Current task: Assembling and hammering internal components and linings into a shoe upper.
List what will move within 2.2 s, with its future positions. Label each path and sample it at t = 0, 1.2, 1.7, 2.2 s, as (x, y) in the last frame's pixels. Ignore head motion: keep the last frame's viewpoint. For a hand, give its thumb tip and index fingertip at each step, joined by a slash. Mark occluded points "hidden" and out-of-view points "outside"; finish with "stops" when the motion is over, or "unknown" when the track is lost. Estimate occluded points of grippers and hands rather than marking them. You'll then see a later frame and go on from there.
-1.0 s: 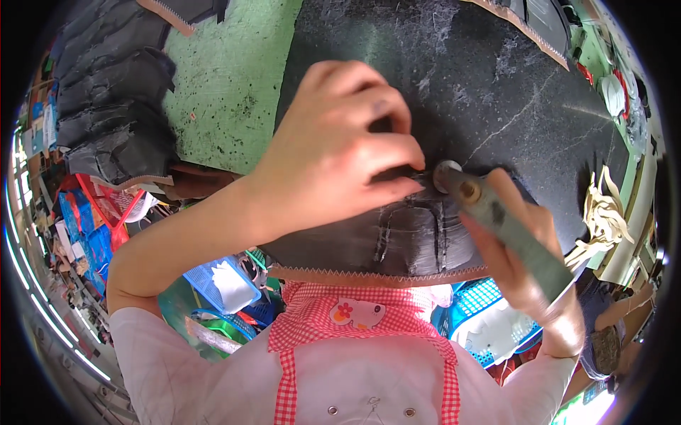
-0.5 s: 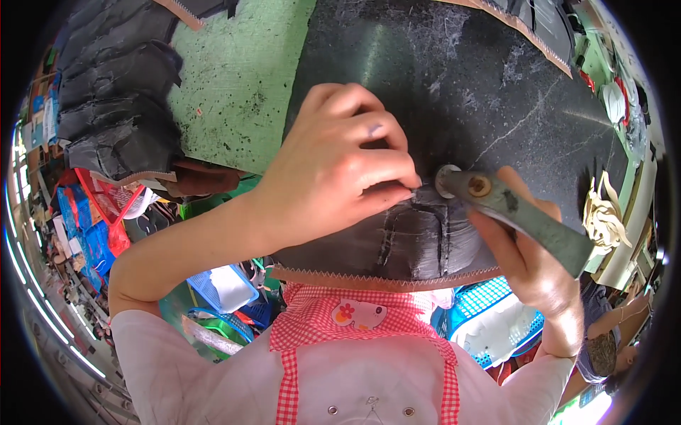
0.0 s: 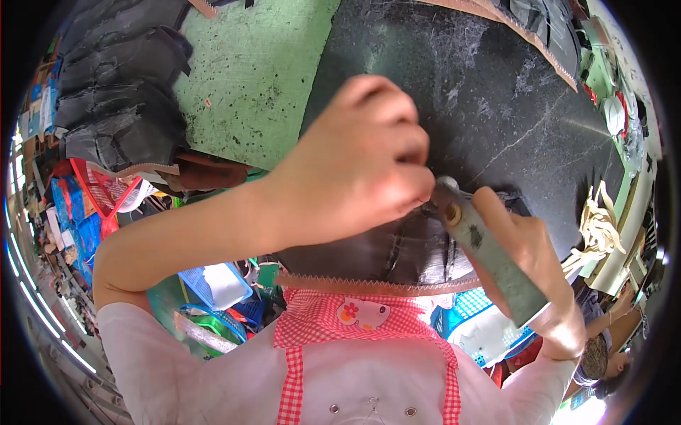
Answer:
metal shoemaker's hammer: (481, 246) (454, 228) (515, 239) (525, 224)
black shoe upper with brown trim: (404, 244) (391, 244) (444, 240) (436, 242)
left hand: (397, 196)/(413, 187) (350, 198)/(357, 186) (431, 192)/(438, 183) (410, 206)/(428, 200)
right hand: (468, 233)/(478, 214) (441, 230)/(442, 205) (489, 242)/(496, 222) (488, 225)/(488, 210)

